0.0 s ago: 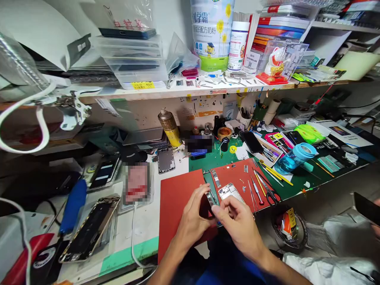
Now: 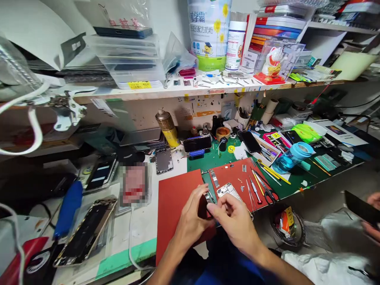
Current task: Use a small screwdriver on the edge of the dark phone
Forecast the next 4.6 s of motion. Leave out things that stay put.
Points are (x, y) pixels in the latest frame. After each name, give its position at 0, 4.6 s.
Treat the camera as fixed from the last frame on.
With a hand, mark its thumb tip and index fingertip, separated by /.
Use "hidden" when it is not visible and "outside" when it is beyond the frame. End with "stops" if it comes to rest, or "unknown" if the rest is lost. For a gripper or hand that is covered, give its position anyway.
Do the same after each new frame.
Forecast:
right hand: (207, 206)/(216, 217) (314, 172)/(320, 170)

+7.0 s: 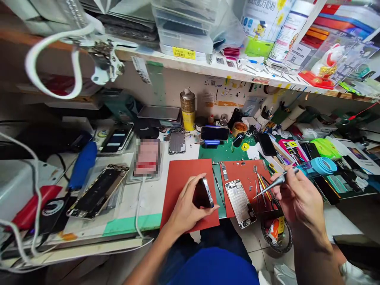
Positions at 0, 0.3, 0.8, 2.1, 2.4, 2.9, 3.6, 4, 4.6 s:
dark smartphone: (203, 194) (204, 200) (206, 202) (203, 188) stops
small dark-handled screwdriver: (276, 183) (269, 201) (245, 201) (215, 166) (212, 167) (211, 168) (210, 167) (211, 165) (213, 164)
left hand: (215, 204)/(204, 175) (219, 207)/(210, 179) (220, 211)/(212, 184) (219, 198)/(207, 173) stops
right hand: (287, 170)/(285, 169) (259, 205)/(285, 184) (238, 206)/(252, 187) (209, 164)/(215, 164) (206, 167)/(211, 166) (207, 172)/(207, 165) (209, 169)/(206, 165) stops

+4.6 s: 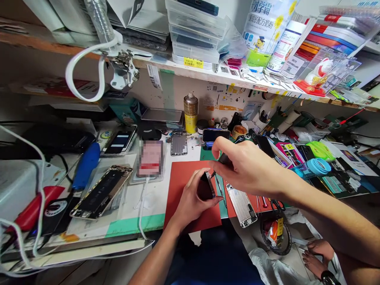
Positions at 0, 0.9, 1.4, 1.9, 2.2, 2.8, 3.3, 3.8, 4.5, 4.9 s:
dark smartphone: (206, 187) (206, 187) (210, 185) (213, 186) (215, 185) (199, 181) (196, 185) (199, 187) stops
small dark-handled screwdriver: (221, 162) (222, 163) (234, 161) (220, 179) (221, 179) hidden hidden (226, 160) (217, 166) (212, 169)
left hand: (221, 195)/(211, 170) (222, 195)/(211, 169) (221, 195)/(211, 167) (220, 194)/(217, 168) (222, 193)/(219, 167) (213, 186)/(200, 162) (210, 189)/(195, 164) (213, 193)/(199, 169) stops
right hand: (219, 165)/(216, 162) (219, 165)/(216, 160) (227, 164)/(226, 168) (221, 180)/(219, 179) (223, 180)/(221, 177) (217, 161)/(219, 160) (211, 157)/(215, 153) (223, 161)/(233, 148) (213, 164)/(217, 159) (207, 171)/(207, 166)

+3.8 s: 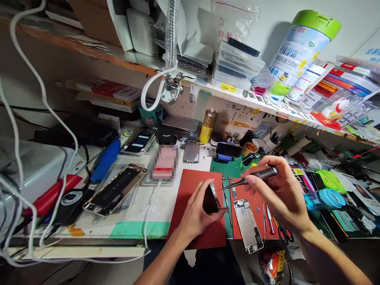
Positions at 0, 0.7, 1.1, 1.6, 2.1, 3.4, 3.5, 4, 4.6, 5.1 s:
small dark-handled screwdriver: (251, 177) (241, 182) (237, 184) (233, 181) (231, 181) (233, 179) (233, 179) (236, 180) (244, 178) (227, 194)
right hand: (249, 178)/(258, 167) (237, 180)/(241, 175) (232, 185)/(233, 181) (228, 183)/(230, 180) (229, 185)/(228, 181) (230, 182)/(231, 178) (232, 183)/(231, 181) (231, 183)/(233, 182) (245, 181)/(240, 175) (226, 195)/(227, 197)

